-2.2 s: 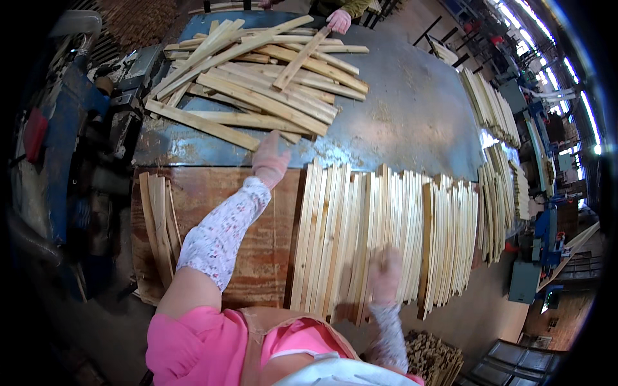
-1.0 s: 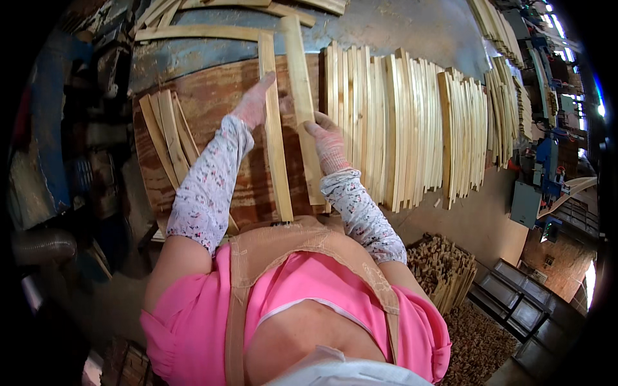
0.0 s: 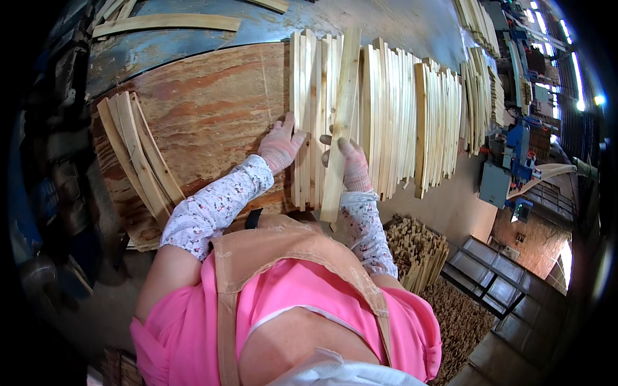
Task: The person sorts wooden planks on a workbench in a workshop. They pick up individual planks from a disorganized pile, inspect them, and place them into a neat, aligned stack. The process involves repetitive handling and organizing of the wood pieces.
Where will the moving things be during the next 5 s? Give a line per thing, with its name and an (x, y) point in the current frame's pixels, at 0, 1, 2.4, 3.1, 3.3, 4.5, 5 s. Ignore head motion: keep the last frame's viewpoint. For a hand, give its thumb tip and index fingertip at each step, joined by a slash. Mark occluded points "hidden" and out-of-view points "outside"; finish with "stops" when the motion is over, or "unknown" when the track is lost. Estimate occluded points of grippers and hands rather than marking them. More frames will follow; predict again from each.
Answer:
pale wooden plank: (341, 125) (193, 52) (144, 137) (142, 131) stops
pale wooden plank: hidden outside outside (119, 22) (144, 84) hidden hidden
pale wooden plank: hidden outside outside (142, 21) (174, 85) hidden hidden
pale wooden plank: hidden hidden outside outside outside outside (331, 66)
left hand: (299, 130)/(290, 117) (218, 68)/(230, 58) (127, 28)/(114, 22) (144, 71)/(163, 63) (181, 137)/(190, 127) (175, 24)/(173, 22) outside
right hand: (341, 138)/(330, 131) (226, 104)/(235, 90) (197, 188)/(196, 155) (193, 108)/(194, 91) (185, 96)/(187, 89) (319, 87)/(330, 73) (320, 105)/(326, 94)

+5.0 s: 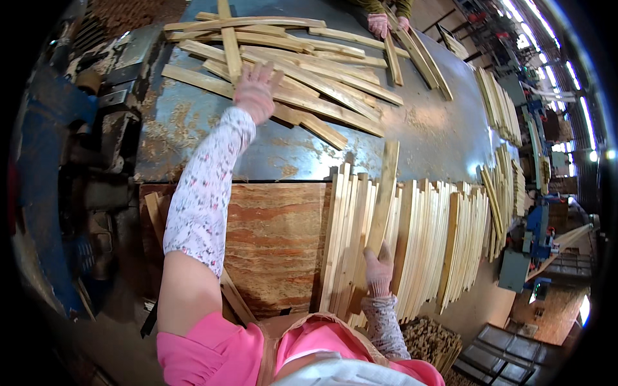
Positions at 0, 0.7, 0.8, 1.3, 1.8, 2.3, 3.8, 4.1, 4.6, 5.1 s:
pale wooden plank: (380, 212) (330, 240) (326, 236) hidden hidden hidden hidden hidden hidden hidden
pale wooden plank: hidden (277, 180) (292, 190) (322, 230) (323, 225) (323, 225) hidden hidden hidden hidden
yellowish wooden plank: (229, 39) (229, 39) (229, 39) (229, 39) (232, 88) (286, 211) (375, 295) (333, 306) (237, 345) (349, 322)
left hand: (270, 95)/(273, 75) (265, 240)/(268, 231) (282, 267)/(277, 247) (280, 159)/(274, 141) (255, 138)/(249, 132) (276, 231)/(274, 228) (317, 275)/(316, 249) (322, 292)/(310, 272) (264, 311)/(267, 304) (316, 288)/(316, 274)
right hand: (365, 248)/(371, 235) (317, 263)/(334, 248) (317, 261)/(335, 245) (313, 253)/(332, 235) (312, 253)/(331, 236) (285, 243)/(307, 219) (361, 287)/(367, 271) (333, 289)/(332, 270) (270, 319)/(262, 300) (343, 287)/(345, 273)

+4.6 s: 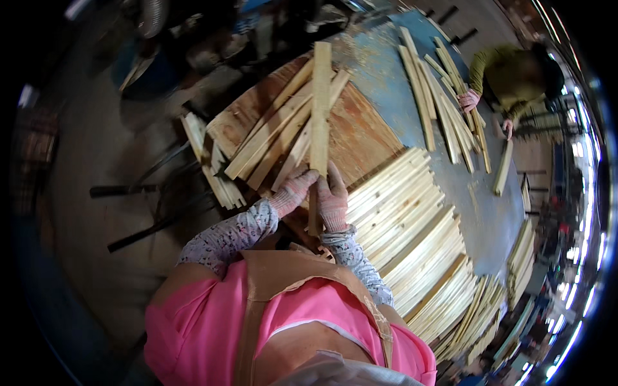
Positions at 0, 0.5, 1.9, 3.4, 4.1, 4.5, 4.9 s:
yellowish wooden plank: (320, 135) (383, 195) (457, 262) hidden hidden hidden hidden
pale wooden plank: hidden hidden (411, 62) (340, 154) (346, 172) hidden hidden
pale wooden plank: hidden hidden (400, 63) (362, 179) hidden hidden hidden
wide bundle of wooden planks: (391, 207) (391, 207) (391, 207) (391, 207) (366, 210) (367, 193) (359, 196)
left hand: (314, 173)/(319, 174) (370, 186)/(379, 175) (409, 88)/(402, 65) (295, 183)/(303, 160) (338, 190)/(342, 169) (355, 152)/(352, 138) (355, 158)/(359, 150)
right hand: (319, 176)/(326, 162) (377, 211)/(382, 208) (445, 270)/(460, 270) (318, 201)/(327, 195) (340, 285)/(338, 291) (347, 248)/(354, 252) (382, 219)/(391, 230)

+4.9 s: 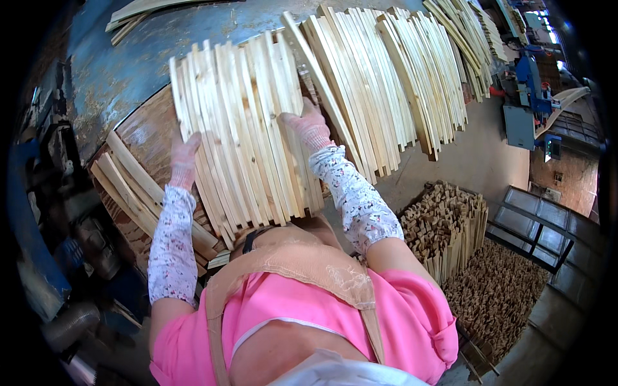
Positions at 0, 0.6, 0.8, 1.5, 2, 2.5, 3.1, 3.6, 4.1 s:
wide bundle of wooden planks: (246, 135) (259, 125) (249, 129) (218, 104) (255, 156) (262, 164) (270, 150) stops
narrow bundle of wooden planks: (359, 87) (359, 87) (359, 87) (359, 87) (359, 87) (368, 96) (337, 92) (422, 72) (489, 89)
left hand: (199, 134)/(194, 121) (216, 124)/(211, 118) (204, 140)/(202, 133) (164, 141)/(134, 114) (196, 190)/(190, 171) (212, 176)/(192, 162) (348, 115)/(328, 106) (429, 90)/(411, 74) (498, 102)/(492, 89)
right hand: (282, 118)/(303, 102) (295, 109)/(306, 86) (290, 112)/(298, 85) (304, 91)/(303, 57) (312, 134)/(307, 115) (355, 105)/(375, 79) (373, 118)/(379, 94) (464, 105)/(458, 85) (505, 110)/(503, 102)

